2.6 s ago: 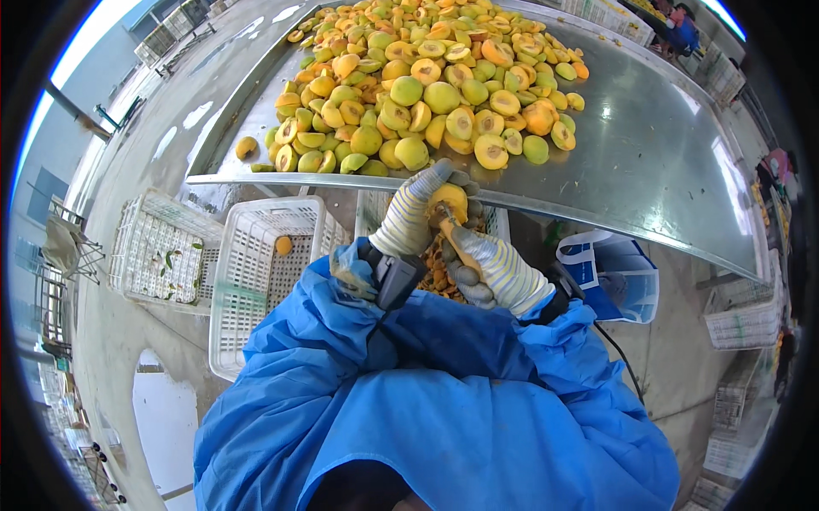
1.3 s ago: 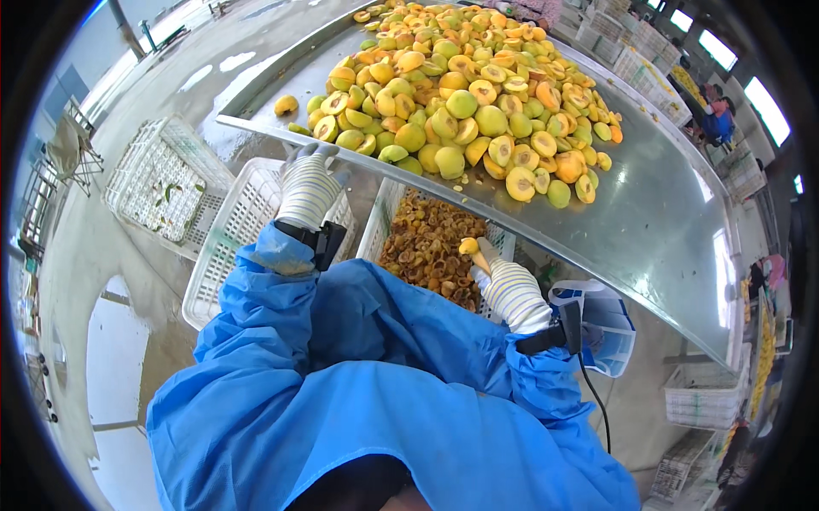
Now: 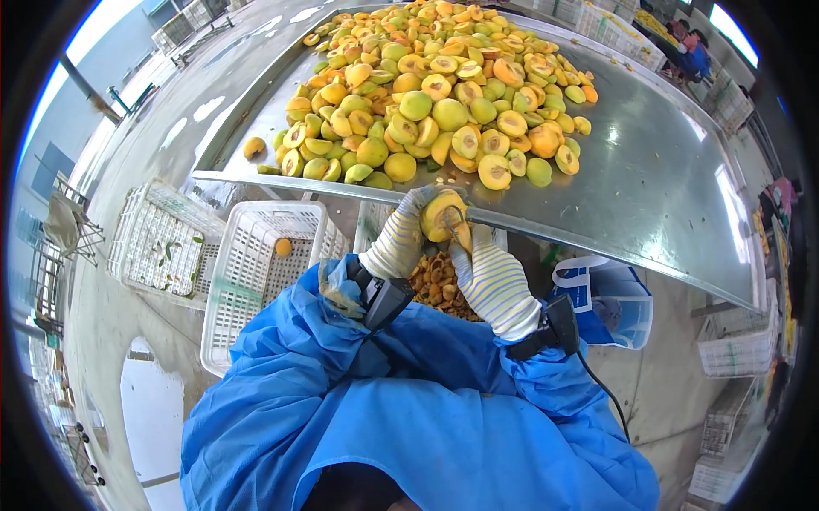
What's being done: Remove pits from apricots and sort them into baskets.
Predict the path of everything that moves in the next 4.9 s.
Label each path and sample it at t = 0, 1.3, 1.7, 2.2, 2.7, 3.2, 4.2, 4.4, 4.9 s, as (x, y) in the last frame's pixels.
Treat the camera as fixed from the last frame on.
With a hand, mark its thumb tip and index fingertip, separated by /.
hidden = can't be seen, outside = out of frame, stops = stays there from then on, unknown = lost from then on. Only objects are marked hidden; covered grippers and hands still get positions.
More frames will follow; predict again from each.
wooden-handled pitting knife: (462, 234) (451, 238) (456, 246) (452, 245) (450, 257) (452, 251) (459, 253) (459, 246) (496, 229)
yellow apricot half: (443, 215) (445, 214) (451, 222) (452, 218) (446, 229) (453, 219) (462, 216) (463, 212) (432, 209)
left hand: (431, 185)/(452, 193) (427, 187)/(452, 192) (437, 197)/(455, 198) (445, 203)/(458, 200) (444, 203)/(461, 215) (446, 189)/(467, 198) (461, 185)/(470, 199) (457, 183)/(473, 196) (428, 183)/(442, 187)
right hand: (456, 246)/(475, 236) (454, 247)/(438, 263) (451, 253)/(443, 243) (442, 253)/(437, 245) (451, 255)/(442, 281) (464, 237)/(448, 264) (459, 237)/(450, 265) (471, 232)/(455, 260) (497, 223)/(483, 236)

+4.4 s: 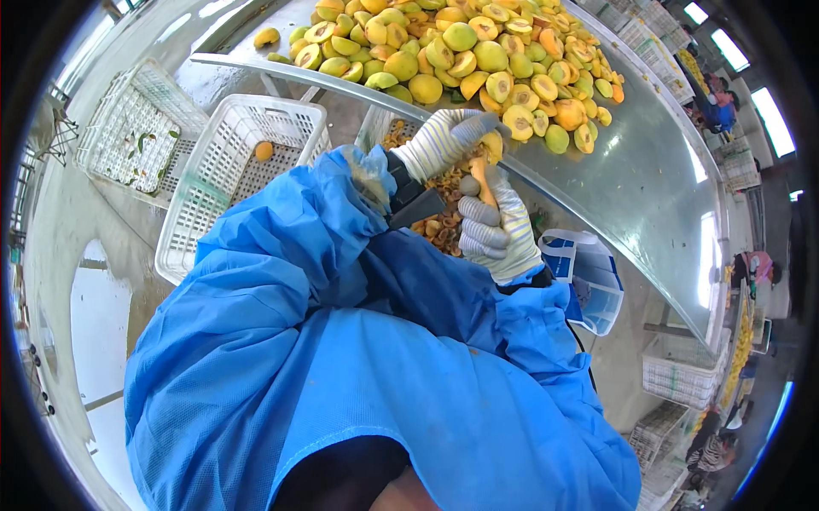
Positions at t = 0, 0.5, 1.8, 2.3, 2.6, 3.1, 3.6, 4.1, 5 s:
wooden-handled pitting knife: (481, 176) (517, 173) (467, 175) (449, 179) (446, 179) (451, 190) (456, 187) (463, 181) (468, 187)
yellow apricot half: (488, 147) (453, 136) hidden hidden hidden hidden hidden hidden hidden
pale green apricot half: hidden hidden (443, 153) (431, 159) (431, 158) (432, 167) (443, 159) (462, 149) hidden
left hand: (492, 117)/(500, 135) (460, 108)/(467, 118) (447, 103)/(470, 122) (443, 116)/(456, 133) (443, 119)/(455, 135) (462, 130)/(465, 153) (467, 125)/(470, 142) (474, 105)/(483, 126) (425, 102)/(386, 79)
right hand: (496, 167)/(474, 189) (521, 167)/(500, 177) (457, 191)/(477, 175) (438, 196)/(455, 161) (434, 194)/(446, 161) (457, 192)/(435, 211) (465, 178)/(445, 209) (482, 174)/(458, 198) (460, 195)/(467, 186)

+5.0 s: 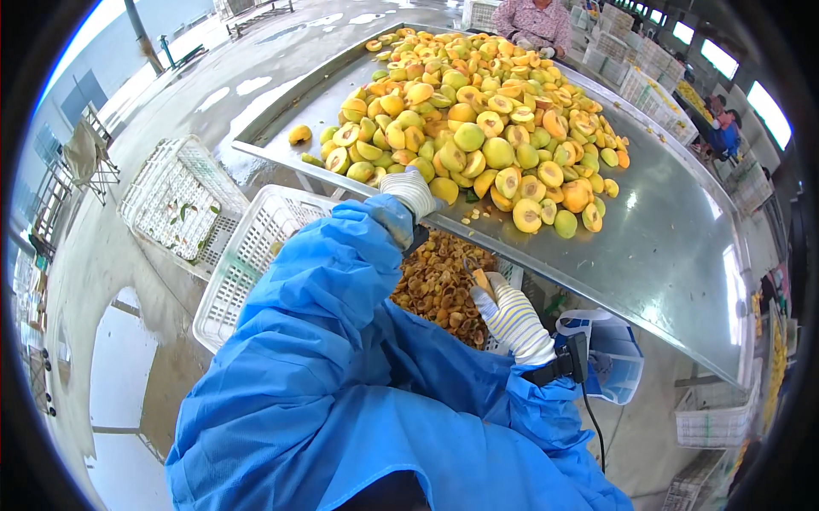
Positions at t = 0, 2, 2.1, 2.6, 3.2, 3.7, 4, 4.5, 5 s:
wooden-handled pitting knife: (484, 282) (462, 276) (460, 278) (466, 273) (476, 274) (460, 276) (460, 277) (453, 288) (457, 284)
left hand: (444, 202)/(409, 180) (452, 222)/(467, 244) (457, 217)/(472, 247) (452, 216)/(466, 228) (454, 222)/(472, 232) (449, 225)/(465, 239) (448, 223)/(466, 239) (466, 225)/(471, 261) (460, 228)/(469, 250)
right hand: (475, 290)/(483, 280) (455, 290)/(464, 274) (452, 292)/(463, 277) (460, 287)/(471, 279) (467, 288)/(484, 281) (454, 286)/(465, 274) (451, 290)/(469, 272) (459, 291)/(450, 303) (463, 284)/(450, 313)

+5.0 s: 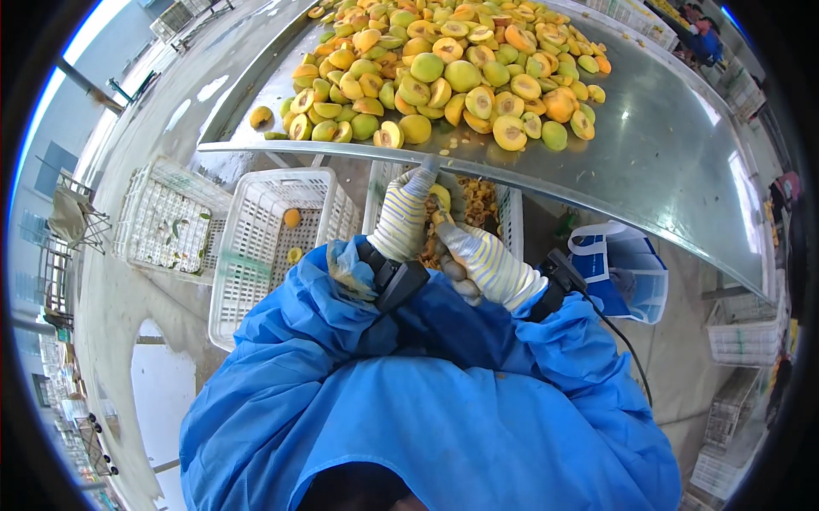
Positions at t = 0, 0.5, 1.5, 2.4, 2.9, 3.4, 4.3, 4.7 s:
wooden-handled pitting knife: (442, 220) (453, 233) (486, 203) (480, 205) (474, 196) (460, 209) (473, 204) (460, 218)
yellow-green apricot half: (438, 199) (448, 200) (425, 177) hidden hidden hidden hidden hidden
golden apricot half: (388, 135) (388, 135) (388, 135) (411, 128) (450, 172) (456, 173) (474, 168) (460, 189)
left hand: (431, 158)/(448, 181) (452, 161)/(461, 186) (410, 137)/(435, 150) (420, 141)/(400, 115) (430, 137)/(461, 145) (436, 151)/(449, 149) (454, 142)/(470, 143) (443, 145)/(463, 162)
right hand: (447, 217)/(442, 252) (453, 219)/(448, 253) (487, 197)/(472, 223) (476, 231)/(483, 206) (470, 216)/(487, 205) (465, 215)/(447, 229) (472, 209)/(463, 223) (451, 230)/(450, 220)

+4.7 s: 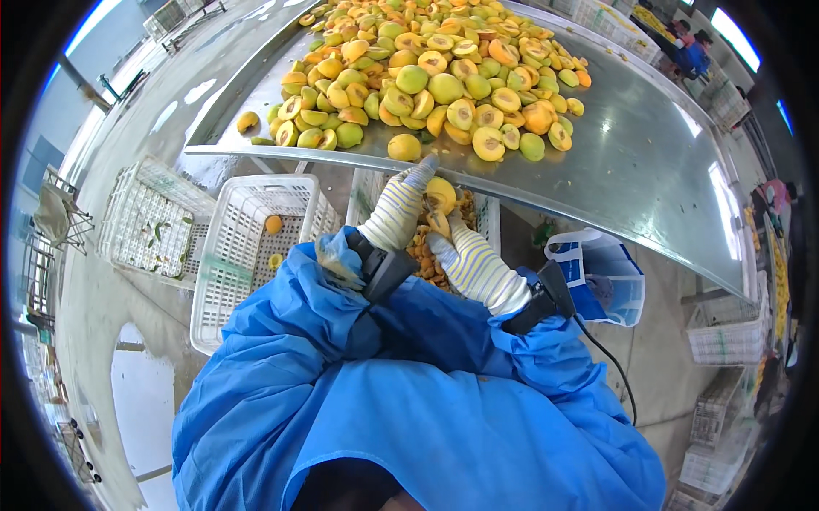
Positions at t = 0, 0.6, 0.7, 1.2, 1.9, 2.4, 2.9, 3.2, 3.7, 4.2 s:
wooden-handled pitting knife: (439, 224) (437, 208) (438, 211) (453, 228) (463, 202) (455, 210) (437, 215) (433, 219) (442, 214) (445, 218)
golden apricot half: (439, 195) (439, 174) (438, 169) hidden hidden hidden hidden hidden hidden hidden
round yellow apricot half: (404, 148) (404, 148) (404, 148) (404, 148) (418, 145) (434, 190) (431, 189) (438, 186) (437, 178) (441, 190)
left hand: (424, 154)/(443, 170) (421, 137)/(443, 154) (412, 133)/(438, 150) (356, 142)/(346, 132) (427, 149)/(427, 129) (413, 149)/(440, 160) (408, 160)/(434, 169) (423, 161)/(445, 165) (443, 169)/(452, 156) (452, 175)/(459, 173)
right hand: (431, 235)/(429, 226) (435, 221)/(426, 227) (431, 230)/(425, 216) (462, 254)/(451, 216) (457, 224)/(468, 194) (452, 228)/(470, 217) (429, 235)/(444, 221) (429, 237)/(421, 238) (443, 225)/(429, 228) (449, 228)/(438, 242)

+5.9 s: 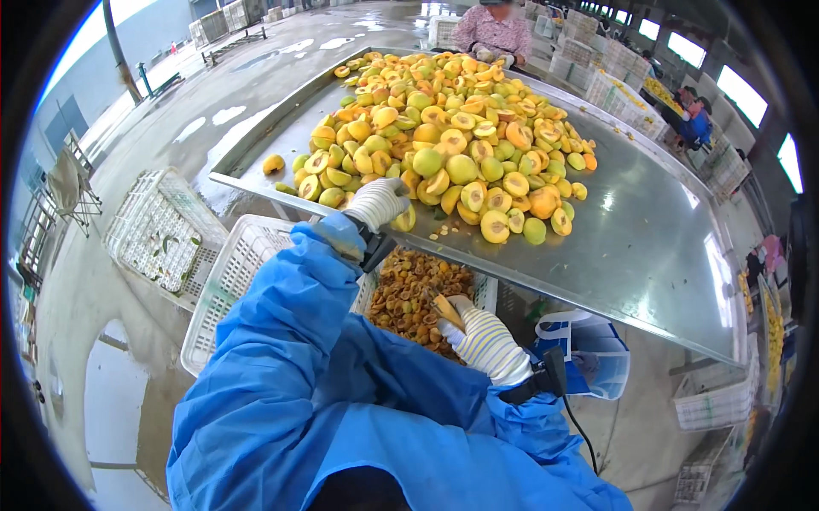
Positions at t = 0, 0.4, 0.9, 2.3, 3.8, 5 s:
wooden-handled pitting knife: (447, 309) (451, 312) (477, 280) (449, 295) (462, 291) (467, 281)
large green-skinned apricot half: (427, 161) (425, 155) (432, 223) (456, 275) (402, 249) hidden
left hand: (411, 205)/(404, 189) (430, 182)/(443, 165) (449, 217)/(457, 205) (445, 242)/(458, 244) (415, 229)/(419, 217) (449, 235)/(459, 231)
right hand: (441, 324)/(452, 303) (444, 325)/(453, 302) (468, 297)/(473, 282) (444, 301)/(445, 296) (466, 304)/(457, 304) (457, 298)/(467, 280)

